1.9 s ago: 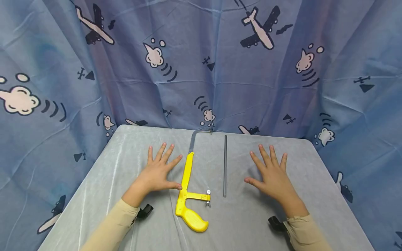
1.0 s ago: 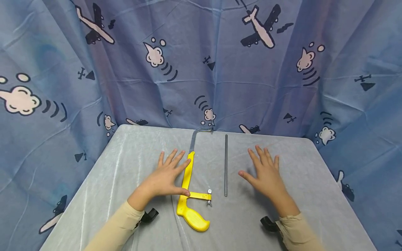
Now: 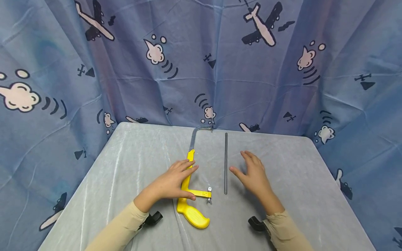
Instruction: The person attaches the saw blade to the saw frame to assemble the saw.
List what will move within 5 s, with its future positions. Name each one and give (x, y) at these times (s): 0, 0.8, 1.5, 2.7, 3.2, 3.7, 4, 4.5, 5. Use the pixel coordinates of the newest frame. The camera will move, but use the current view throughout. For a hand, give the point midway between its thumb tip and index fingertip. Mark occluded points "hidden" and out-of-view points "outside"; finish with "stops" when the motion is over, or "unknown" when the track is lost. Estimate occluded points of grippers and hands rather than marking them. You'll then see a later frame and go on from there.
hacksaw frame with yellow handle: (190, 160) (190, 160) (190, 160) (185, 170) stops
left hand: (203, 181) (206, 187) stops
right hand: (242, 159) (235, 161) (233, 166) (231, 168) stops

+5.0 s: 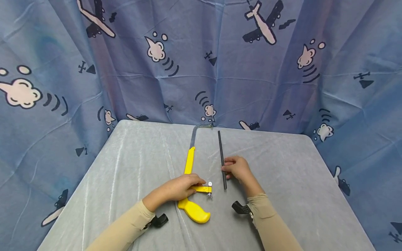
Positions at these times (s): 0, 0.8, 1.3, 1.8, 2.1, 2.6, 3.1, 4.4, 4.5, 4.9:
thin gray saw blade: (222, 159) (220, 158) (215, 156) (213, 155) stops
right hand: (229, 164) (227, 161) (223, 159) (220, 159) (220, 159) stops

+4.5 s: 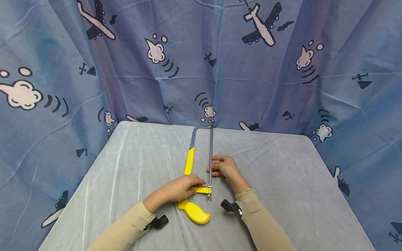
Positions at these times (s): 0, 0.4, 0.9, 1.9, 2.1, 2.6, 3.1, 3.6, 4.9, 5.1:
right hand: (218, 161) (218, 163) (220, 174) (221, 197) (221, 200) stops

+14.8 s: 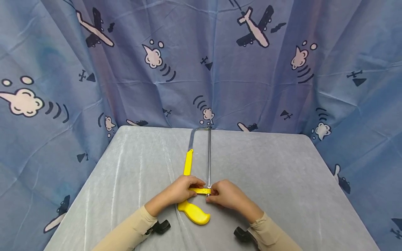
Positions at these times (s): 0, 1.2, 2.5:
left hand: (207, 188) (207, 186) (199, 175)
right hand: (217, 199) (223, 186) (235, 177)

